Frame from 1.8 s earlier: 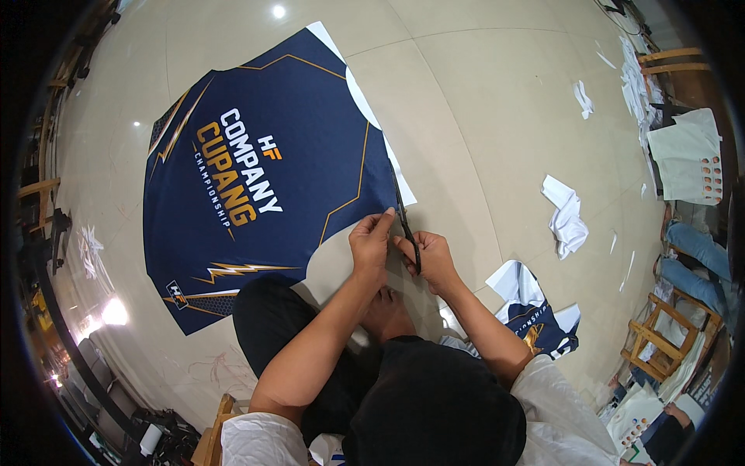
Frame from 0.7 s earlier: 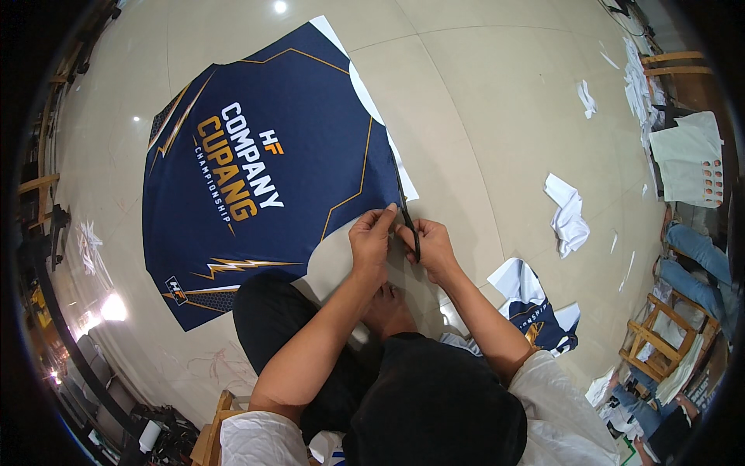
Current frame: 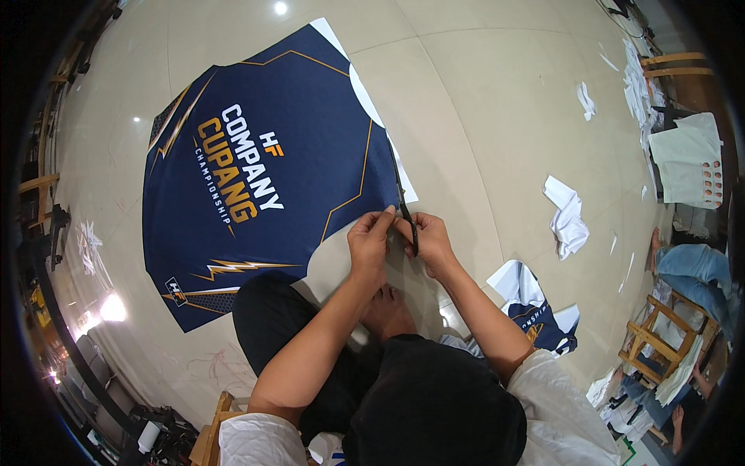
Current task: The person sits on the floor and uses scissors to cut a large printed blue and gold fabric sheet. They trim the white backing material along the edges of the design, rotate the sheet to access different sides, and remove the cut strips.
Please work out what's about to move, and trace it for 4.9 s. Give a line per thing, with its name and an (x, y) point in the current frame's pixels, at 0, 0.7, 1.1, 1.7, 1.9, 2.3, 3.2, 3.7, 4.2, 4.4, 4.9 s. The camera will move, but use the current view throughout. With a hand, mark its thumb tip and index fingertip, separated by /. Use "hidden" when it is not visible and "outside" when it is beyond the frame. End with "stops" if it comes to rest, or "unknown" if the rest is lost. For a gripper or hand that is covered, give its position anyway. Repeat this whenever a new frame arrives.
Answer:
black scissors: (405, 212) (405, 204) (405, 205) (405, 197) (405, 196) (403, 196) (404, 198) (404, 200) (404, 201) (405, 201) (402, 190)
right hand: (395, 218)/(402, 232) (394, 212)/(404, 227) (394, 213)/(402, 227) (395, 207)/(402, 220) (395, 205)/(404, 219) (394, 206)/(404, 219) (394, 207)/(403, 221) (395, 211)/(402, 221) (395, 213)/(402, 222) (395, 213)/(402, 222) (393, 201)/(404, 213)

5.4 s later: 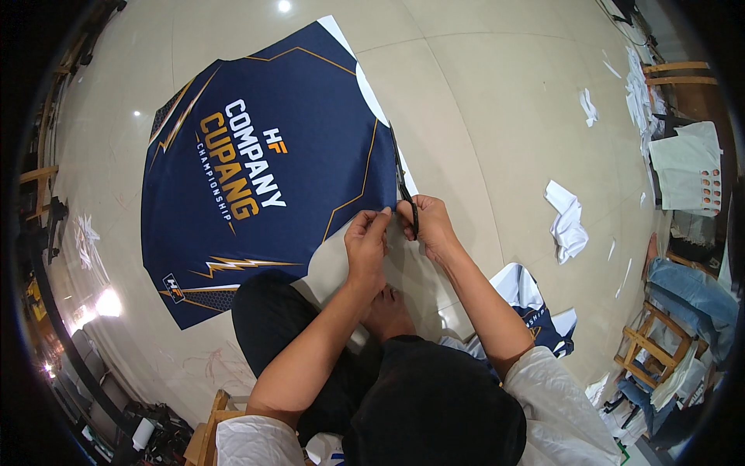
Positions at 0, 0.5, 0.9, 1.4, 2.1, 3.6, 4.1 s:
blue and gold printed fabric sheet: (270, 168) (271, 167) (271, 167) (270, 168) (281, 191) stops
black scissors: (405, 191) (406, 191) (404, 184) (405, 189) (508, 216) (441, 233) (440, 233)
left hand: (386, 210)/(383, 221) (387, 209)/(382, 221) (387, 209)/(382, 221) (386, 209)/(381, 221) (410, 282)/(406, 289) (401, 238)/(399, 232) (401, 239)/(399, 231)
right hand: (396, 202)/(405, 214) (396, 203)/(404, 214) (396, 196)/(404, 207) (396, 200)/(404, 211) (492, 228)/(493, 240) (443, 257)/(460, 262) (444, 255)/(461, 260)

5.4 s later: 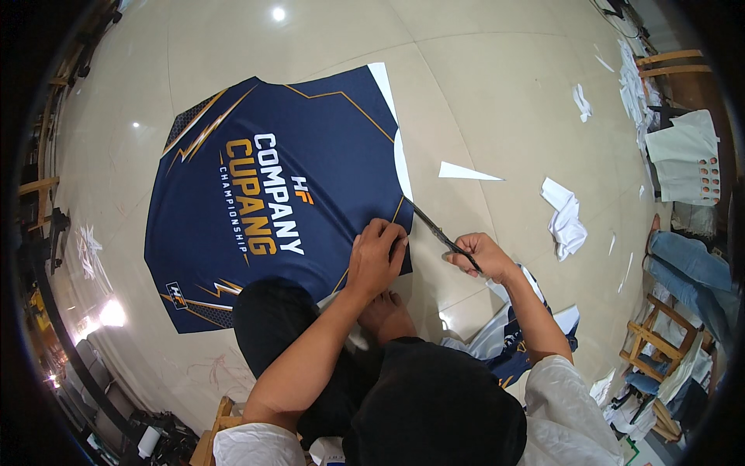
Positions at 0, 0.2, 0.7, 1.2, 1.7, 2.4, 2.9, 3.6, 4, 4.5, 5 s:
black scissors: (441, 235) (441, 235) (437, 235) (432, 232) (432, 234) (428, 236) (427, 236) (424, 238) (422, 239) (421, 232) (420, 230)
right hand: (447, 258)/(464, 263) (447, 259)/(464, 263) (442, 258)/(464, 263) (434, 253)/(458, 258) (434, 256)/(456, 260) (429, 260)/(441, 267) (424, 254)/(437, 264) (420, 254)/(432, 263) (418, 255)/(431, 265) (415, 246)/(428, 258) (412, 244)/(423, 255)

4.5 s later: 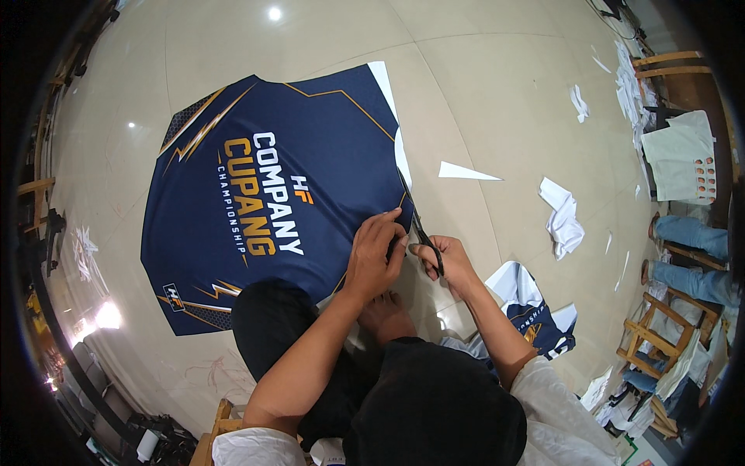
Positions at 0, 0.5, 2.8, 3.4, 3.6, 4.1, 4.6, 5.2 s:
black scissors: (420, 232) (419, 230) (415, 226) (413, 228) (413, 223) (411, 220) stops
right hand: (414, 246)/(427, 258) (411, 244)/(422, 255) (410, 241)/(417, 248) (408, 243)/(415, 251) (406, 236)/(414, 245) (404, 232)/(412, 242) (403, 234)/(409, 243) (400, 226)/(405, 236)

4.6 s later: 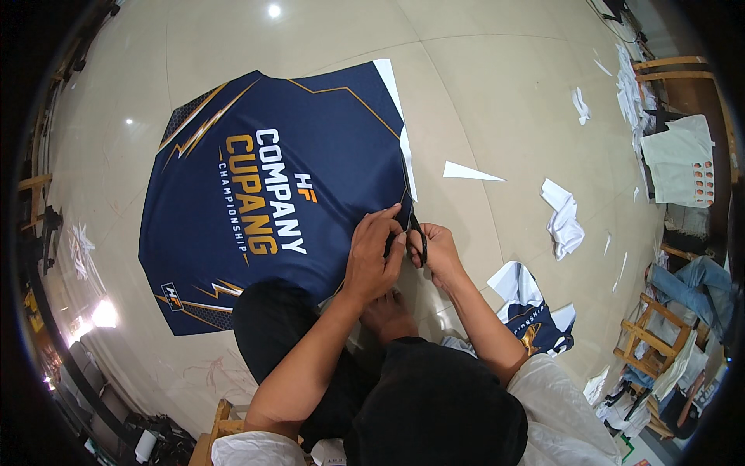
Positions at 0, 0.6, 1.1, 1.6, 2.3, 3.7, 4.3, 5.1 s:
black scissors: (413, 220) (412, 216) (411, 218) (412, 213) (408, 214) (409, 211) (409, 204) (407, 192)
right hand: (406, 233)/(412, 243) (404, 226)/(409, 235) (401, 228)/(405, 237) (402, 220)/(404, 230) (396, 221)/(399, 230) (394, 211)/(393, 217) (394, 204)/(393, 209) (392, 204)/(385, 206)

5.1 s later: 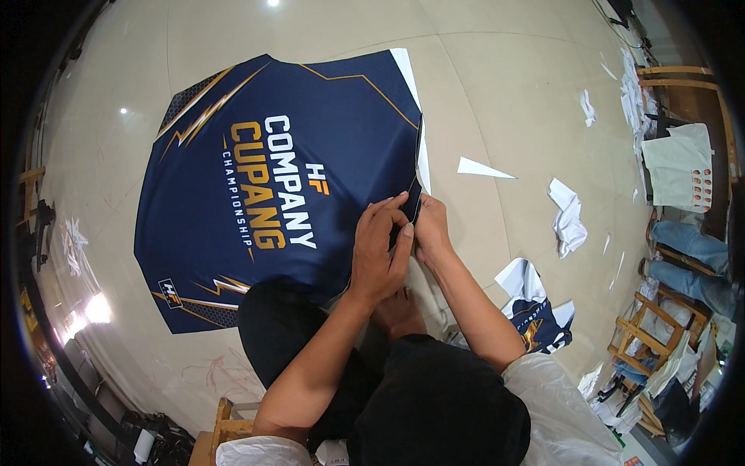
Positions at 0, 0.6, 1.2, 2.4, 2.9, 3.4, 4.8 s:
blue and gold printed fabric sheet: (293, 186) (292, 187) (291, 187) (291, 186) (290, 186) (292, 187) (294, 207)
black scissors: (419, 186) (417, 159) (417, 154) (417, 139) (418, 133) (417, 134) (428, 252)
right hand: (404, 198)/(397, 200) (402, 190)/(397, 193) (405, 194)/(396, 195) (407, 186)/(395, 187) (403, 183)/(395, 187) (403, 181)/(396, 184) (420, 281)/(431, 291)

